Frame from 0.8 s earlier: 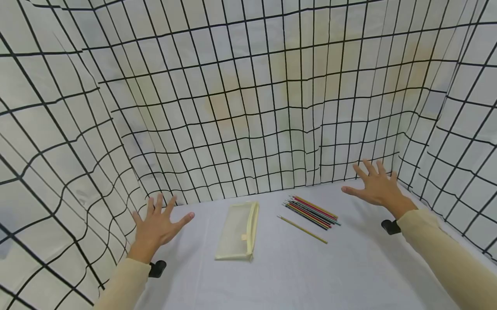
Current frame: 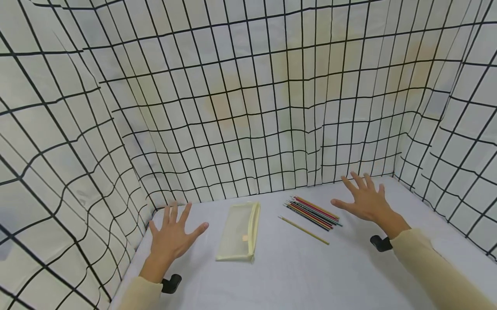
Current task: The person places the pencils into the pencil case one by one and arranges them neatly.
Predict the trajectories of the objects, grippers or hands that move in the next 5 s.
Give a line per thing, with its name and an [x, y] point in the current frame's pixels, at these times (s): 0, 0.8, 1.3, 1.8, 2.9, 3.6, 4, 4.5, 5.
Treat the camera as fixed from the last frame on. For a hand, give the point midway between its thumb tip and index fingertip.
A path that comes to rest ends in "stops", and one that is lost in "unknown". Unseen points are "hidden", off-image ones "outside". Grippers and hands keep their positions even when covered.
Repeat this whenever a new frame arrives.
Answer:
yellow pencil: [304, 231] [304, 231] [304, 231] [300, 228] [297, 226] [291, 231] [287, 231] [280, 234] [269, 233]
left hand: [189, 212] [214, 211] [224, 219] [233, 226] stops
right hand: [327, 189] [291, 204] [282, 214] [287, 224] [286, 225] [278, 221] [275, 222] [268, 223] [257, 223]

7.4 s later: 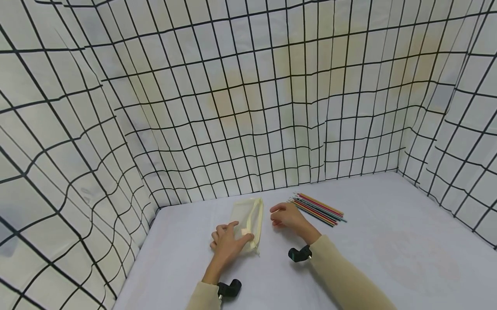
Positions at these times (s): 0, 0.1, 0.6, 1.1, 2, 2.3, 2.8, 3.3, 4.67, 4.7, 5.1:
dark pencil: [312, 215] hidden hidden hidden [308, 214] [309, 215] [307, 212] [306, 211] [298, 214] [298, 214] [294, 214]
right hand: [261, 213] [266, 212] [281, 207] [291, 206] [298, 213] [299, 214] [297, 212] [293, 208] [287, 203] [286, 203] [282, 203]

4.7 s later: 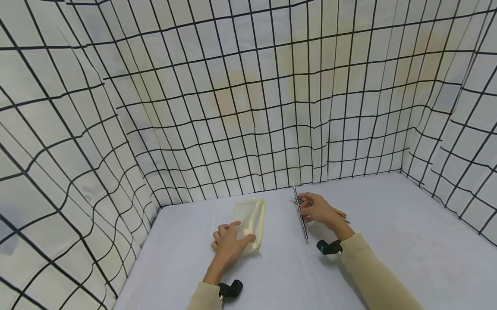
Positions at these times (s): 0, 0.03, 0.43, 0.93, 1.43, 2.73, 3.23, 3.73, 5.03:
dark pencil: [301, 214] [301, 214] [296, 215] [284, 221] [278, 228] [260, 223] [257, 223] hidden hidden
right hand: [289, 203] [288, 203] [284, 203] [273, 211] [266, 218] [251, 214] [248, 216] [248, 219] [282, 206]

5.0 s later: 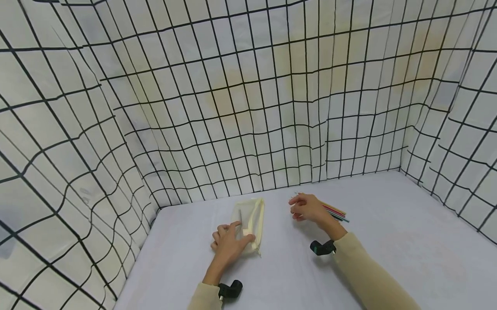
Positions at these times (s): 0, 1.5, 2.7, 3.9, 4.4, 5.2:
yellow pencil: [315, 213] [315, 213] [313, 213] [308, 207] [307, 207] [304, 212]
right hand: [281, 206] [300, 199] [302, 211] [298, 207] [295, 202] [290, 203]

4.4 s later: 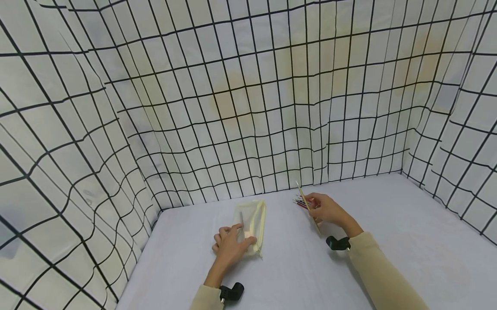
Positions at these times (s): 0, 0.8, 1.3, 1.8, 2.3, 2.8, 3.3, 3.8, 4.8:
yellow pencil: [309, 209] [305, 214] [302, 215] [297, 217] [290, 222] [284, 225] [274, 231] [266, 230] [259, 226]
right hand: [296, 204] [292, 205] [289, 206] [286, 208] [279, 213] [273, 216] [263, 222] [255, 220] [251, 219]

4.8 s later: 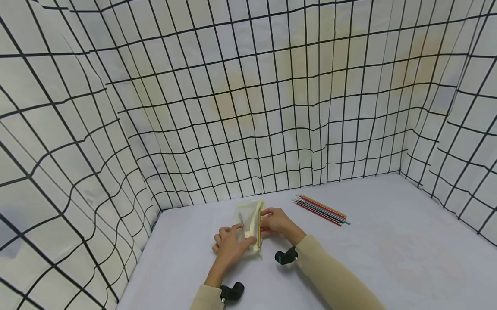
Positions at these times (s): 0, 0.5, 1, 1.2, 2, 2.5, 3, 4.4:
right hand: [251, 219] [248, 220] [250, 220] [255, 218] [283, 205] [297, 201] [302, 204] [304, 213]

